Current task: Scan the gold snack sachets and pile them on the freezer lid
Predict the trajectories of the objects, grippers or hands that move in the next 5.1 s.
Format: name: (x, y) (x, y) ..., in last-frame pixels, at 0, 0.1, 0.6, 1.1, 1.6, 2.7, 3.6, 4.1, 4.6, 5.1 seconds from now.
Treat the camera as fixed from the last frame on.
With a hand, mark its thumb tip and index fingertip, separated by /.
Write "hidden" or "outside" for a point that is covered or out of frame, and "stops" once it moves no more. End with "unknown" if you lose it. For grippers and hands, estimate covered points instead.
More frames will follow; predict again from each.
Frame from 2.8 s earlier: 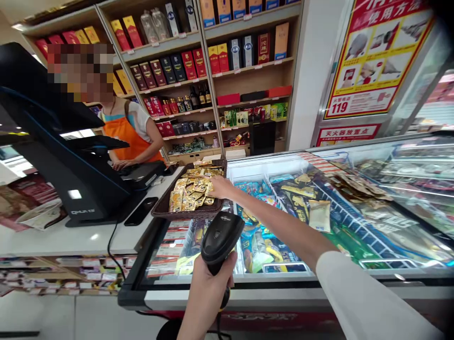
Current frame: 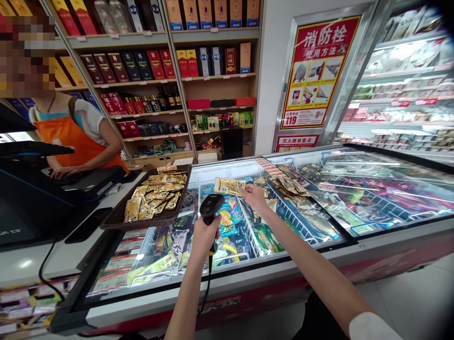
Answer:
black handheld barcode scanner: (211, 209) (210, 207) (212, 196) (212, 196) (210, 198) (185, 230) (190, 226) (206, 223) (220, 215) (223, 213)
gold snack sachet: (230, 186) (230, 186) (229, 182) (245, 179) (292, 182) hidden hidden hidden hidden hidden
gold snack sachet: hidden hidden hidden hidden hidden hidden (191, 185) (232, 191) (242, 187) (240, 189)
left hand: (221, 215)/(218, 225) (221, 214)/(217, 223) (221, 204)/(217, 211) (221, 204)/(217, 210) (220, 204)/(217, 210) (190, 237)/(189, 242) (201, 230)/(201, 239) (218, 229)/(215, 234) (232, 223)/(227, 232) (235, 222)/(230, 229)
right hand: (237, 188)/(243, 192) (236, 188)/(242, 191) (235, 184)/(241, 189) (251, 180)/(257, 183) (291, 182)/(296, 185) (162, 199)/(167, 190) (190, 176)/(191, 180) (234, 192)/(235, 180) (249, 192)/(252, 193) (248, 195)/(249, 193)

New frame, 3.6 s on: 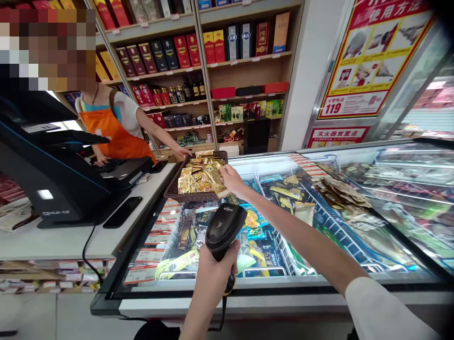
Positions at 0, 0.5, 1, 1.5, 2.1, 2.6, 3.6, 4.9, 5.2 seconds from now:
black handheld barcode scanner: (224, 231) (243, 229) (260, 222) (265, 219) (255, 222) (241, 222) (206, 237) (260, 225) (257, 199)
gold snack sachet: (216, 178) (261, 188) (272, 185) (271, 186) (338, 176) (344, 189) (404, 225) stops
gold snack sachet: hidden hidden hidden hidden hidden hidden (207, 180) (293, 205) (289, 188)
left hand: (240, 239)/(237, 248) (260, 240)/(253, 244) (276, 234)/(269, 244) (281, 234)/(273, 241) (273, 234)/(266, 243) (256, 232)/(248, 238) (219, 244)/(217, 253) (277, 238)/(269, 242) (270, 210)/(263, 218)
right hand: (219, 169)/(220, 174) (273, 193)/(272, 177) (293, 194)/(297, 196) (292, 198)/(293, 195) (353, 175)/(356, 178) (323, 183)/(320, 183) (208, 180)/(212, 182) (298, 205)/(301, 199) (293, 193)/(298, 192)

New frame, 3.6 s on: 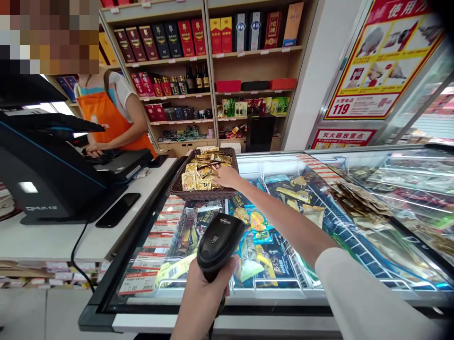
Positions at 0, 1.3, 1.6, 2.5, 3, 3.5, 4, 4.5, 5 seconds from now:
black handheld barcode scanner: (219, 246) (282, 234) (278, 202) (284, 209) (285, 215) (275, 221) (237, 228) (223, 235) (259, 238)
gold snack sachet: (213, 178) (313, 210) (309, 191) (313, 179) (353, 189) hidden hidden hidden hidden
gold snack sachet: hidden hidden hidden hidden hidden hidden (221, 174) (219, 169) (275, 179)
left hand: (236, 257)/(231, 265) (304, 250)/(292, 254) (293, 216)/(284, 225) (300, 221)/(289, 230) (304, 232)/(291, 237) (295, 235)/(283, 235) (252, 242)/(243, 251) (239, 244)/(232, 254) (278, 252)/(270, 257)
right hand: (214, 178)/(218, 180) (320, 211)/(321, 204) (314, 197)/(318, 195) (319, 184)/(325, 186) (366, 189)/(369, 186) (353, 184)/(353, 185) (224, 180)/(226, 175) (226, 171)/(228, 174) (282, 179)/(284, 181)

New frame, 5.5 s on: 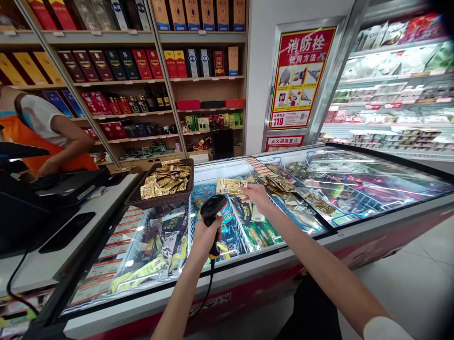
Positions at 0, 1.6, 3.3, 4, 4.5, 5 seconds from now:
black handheld barcode scanner: (212, 211) (210, 219) (177, 237) (192, 228) (203, 228) (212, 217)
gold snack sachet: hidden hidden hidden (209, 185) (233, 187) (234, 189)
left hand: (225, 217)/(220, 224) (223, 226)/(217, 234) (182, 244)/(181, 250) (204, 235)/(203, 241) (216, 233)/(214, 239) (223, 226)/(220, 234)

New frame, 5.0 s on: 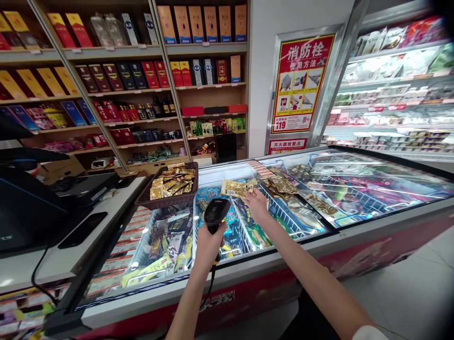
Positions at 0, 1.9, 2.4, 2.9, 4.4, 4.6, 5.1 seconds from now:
black handheld barcode scanner: (216, 214) (195, 222) (187, 225) (180, 228) (212, 213) stops
gold snack sachet: hidden hidden (164, 195) (174, 183) (246, 204) (238, 204) (240, 194)
left hand: (227, 222)/(224, 230) (204, 225)/(203, 233) unknown
right hand: (244, 190)/(248, 188) (204, 184)/(203, 188) (162, 205)/(167, 199) (180, 177)/(180, 181) (247, 211)/(247, 205) (245, 207)/(248, 208) (247, 193)/(248, 198)

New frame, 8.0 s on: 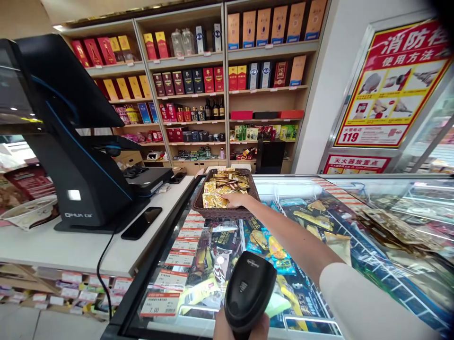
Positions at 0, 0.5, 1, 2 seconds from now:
black handheld barcode scanner: hidden hidden (239, 291) (303, 281)
gold snack sachet: (219, 199) (221, 196) (227, 190) (333, 231)
right hand: (228, 210)/(219, 198) (226, 209)/(226, 205) (231, 188)/(233, 190) (335, 236)/(337, 223)

